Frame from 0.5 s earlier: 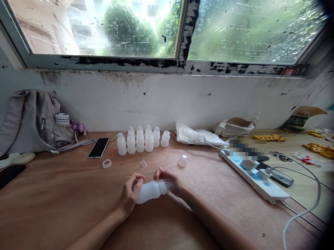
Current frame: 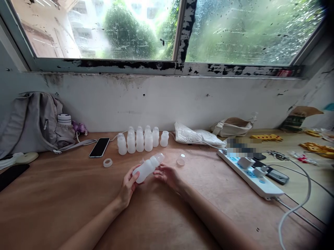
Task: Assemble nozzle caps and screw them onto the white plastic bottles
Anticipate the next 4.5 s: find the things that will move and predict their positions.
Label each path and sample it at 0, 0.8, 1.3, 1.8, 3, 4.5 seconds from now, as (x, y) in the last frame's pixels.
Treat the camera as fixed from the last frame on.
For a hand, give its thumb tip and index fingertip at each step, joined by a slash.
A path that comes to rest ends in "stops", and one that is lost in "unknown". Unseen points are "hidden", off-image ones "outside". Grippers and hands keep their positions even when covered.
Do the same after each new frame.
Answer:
white plastic bottle with cap: (147, 169) (163, 155) (159, 145) (156, 142) stops
white screw collar ring: (108, 162) (108, 162) (108, 162) (108, 162) (139, 174) (139, 172)
clear pointed nozzle: (142, 160) (142, 160) (142, 160) (142, 160) (149, 160) (143, 170)
left hand: (139, 172)/(141, 165) (140, 178)/(141, 170) (139, 179)/(141, 171) (135, 175)/(137, 169) (136, 173)/(137, 166) (138, 178)/(140, 168)
right hand: (160, 167)/(157, 165) (163, 161)/(165, 155) (157, 153)/(161, 148) (155, 149)/(159, 145) (149, 161)/(150, 158) (146, 170)/(143, 165)

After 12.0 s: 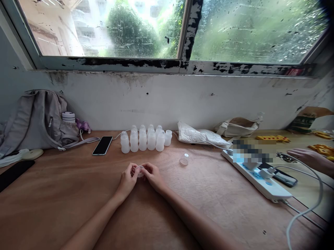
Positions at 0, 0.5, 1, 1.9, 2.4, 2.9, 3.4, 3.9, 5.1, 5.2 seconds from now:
right hand: (141, 168)/(139, 169) (142, 170)/(141, 172) (142, 169)/(140, 167) (143, 171)/(142, 169) (143, 171)/(142, 170) (142, 171)/(143, 174) (142, 168)/(141, 165) (143, 168)/(142, 168) (169, 138)/(171, 132) (170, 142)/(174, 134)

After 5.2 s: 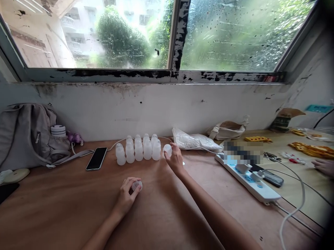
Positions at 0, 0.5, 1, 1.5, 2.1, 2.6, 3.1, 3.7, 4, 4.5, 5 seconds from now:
white plastic bottle: (168, 151) (149, 184) (151, 187) (152, 188) (152, 188) (153, 188) (153, 190) (149, 192) (143, 215) (151, 200) (159, 203)
white screw collar ring: (137, 186) (136, 184) (135, 183) (137, 185) (138, 184) (139, 184) (140, 187) (136, 186) (132, 195) (140, 183) (149, 178)
clear pointed nozzle: (137, 186) (134, 183) hidden hidden hidden hidden hidden hidden (127, 187) (136, 176) (145, 171)
left hand: (139, 185)/(141, 181) (136, 183)/(137, 180) (133, 181)/(135, 179) (134, 182)/(135, 180) (134, 183)/(136, 177) (136, 185)/(135, 177) (136, 185)/(133, 175) (133, 182)/(136, 175) (137, 189)/(139, 180) (149, 187)/(148, 184) (156, 181)/(158, 177)
right hand: (166, 152)/(169, 144) (150, 193)/(149, 175) (153, 192)/(152, 179) (153, 193)/(151, 181) (154, 191)/(153, 182) (154, 192)/(153, 182) (155, 186)/(154, 186) (150, 193)/(151, 187) (138, 228)/(137, 216) (147, 214)/(145, 204) (156, 206)/(152, 205)

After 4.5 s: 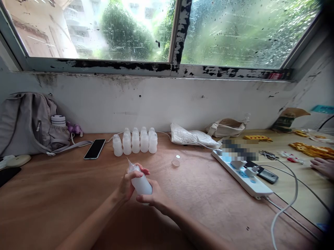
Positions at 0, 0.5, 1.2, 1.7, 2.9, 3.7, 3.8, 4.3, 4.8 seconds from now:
white plastic bottle: (141, 184) (148, 186) (141, 177) (148, 185) (141, 176) (145, 182) (145, 184) (146, 185) (146, 186)
white screw collar ring: (134, 170) (141, 166) (141, 162) (156, 173) (152, 171) (157, 179) (158, 180) (159, 184) (159, 185)
clear pointed nozzle: (129, 163) (138, 159) (141, 155) (160, 169) (156, 169) (163, 178) (163, 180) (164, 183) (164, 185)
clear dome cap: (176, 161) (176, 161) (177, 160) (166, 160) (159, 169) (165, 178) (165, 179) (166, 183) (166, 185)
left hand: (141, 174)/(141, 171) (148, 168)/(150, 164) (137, 166)/(146, 169) (152, 182)/(154, 179) (140, 171)/(142, 169) (146, 178)/(146, 176) (144, 174)/(147, 175) (143, 172)/(146, 181) (138, 174)/(145, 182)
right hand: (137, 198)/(137, 190) (146, 191)/(143, 191) (174, 159)/(178, 148) (171, 156)/(170, 156) (159, 166)/(157, 163) (165, 159)/(159, 172) (165, 159)/(158, 173) (164, 160)/(157, 177) (162, 162)/(156, 178)

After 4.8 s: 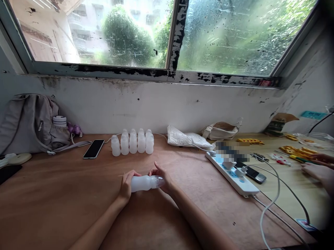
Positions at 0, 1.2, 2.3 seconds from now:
white plastic bottle: (141, 183) (150, 180) (160, 140)
white screw collar ring: (153, 182) (158, 177) (162, 135)
clear pointed nozzle: (158, 182) (162, 175) hidden
clear dome cap: (160, 182) (164, 175) (163, 131)
left hand: (135, 172)/(140, 180) (152, 186)/(151, 173) (143, 178)/(142, 170)
right hand: (157, 161)/(151, 176) (163, 160)/(161, 164) (158, 143)/(162, 138)

